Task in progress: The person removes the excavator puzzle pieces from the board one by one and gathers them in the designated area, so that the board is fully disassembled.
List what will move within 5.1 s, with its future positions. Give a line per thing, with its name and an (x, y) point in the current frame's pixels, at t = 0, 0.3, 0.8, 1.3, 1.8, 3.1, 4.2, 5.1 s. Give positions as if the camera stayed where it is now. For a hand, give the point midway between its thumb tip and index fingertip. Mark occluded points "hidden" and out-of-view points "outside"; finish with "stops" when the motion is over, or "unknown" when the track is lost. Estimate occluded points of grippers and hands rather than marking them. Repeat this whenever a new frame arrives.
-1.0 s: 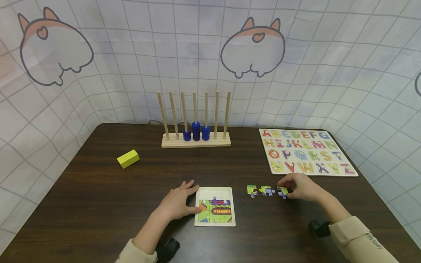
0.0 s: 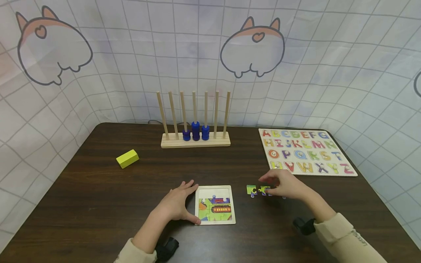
right hand: (260, 184) (250, 185) (231, 188) (216, 194) (209, 198) stops

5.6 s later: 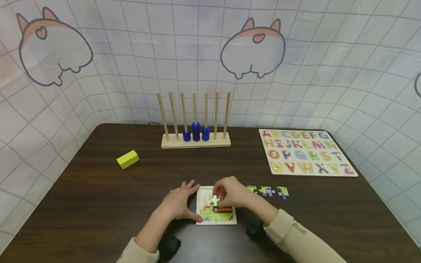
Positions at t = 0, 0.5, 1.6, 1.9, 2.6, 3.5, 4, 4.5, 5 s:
green and orange edge puzzle piece: (212, 200) (229, 201) (255, 205) (256, 206) (255, 206) (255, 208) hidden hidden hidden
right hand: (216, 198) (231, 198) (256, 201) (257, 201) (257, 201) (242, 196) (227, 197) (217, 201) (216, 202)

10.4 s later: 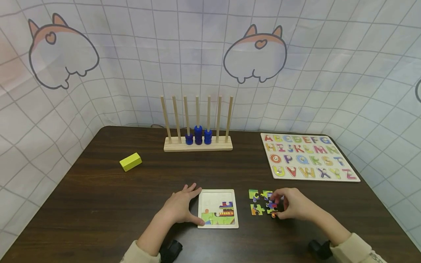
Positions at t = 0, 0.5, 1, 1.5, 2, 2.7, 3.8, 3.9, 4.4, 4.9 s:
right hand: (270, 204) (270, 206) (270, 204) (263, 197) (248, 196) (230, 200) (226, 206) stops

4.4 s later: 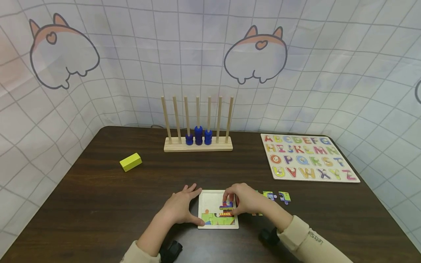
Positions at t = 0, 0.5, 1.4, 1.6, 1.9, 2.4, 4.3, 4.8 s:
purple edge puzzle piece with excavator track: (227, 206) (227, 207) (229, 206) (234, 205) (241, 204) (257, 204) (287, 212) (287, 212)
right hand: (225, 205) (225, 206) (227, 205) (233, 203) (240, 202) (256, 202) (285, 209) (285, 208)

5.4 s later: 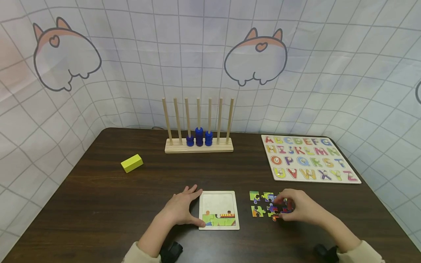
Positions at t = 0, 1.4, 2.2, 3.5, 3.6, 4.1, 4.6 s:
right hand: (274, 206) (228, 210) (211, 213) (210, 215) (210, 215) (207, 212) (209, 212)

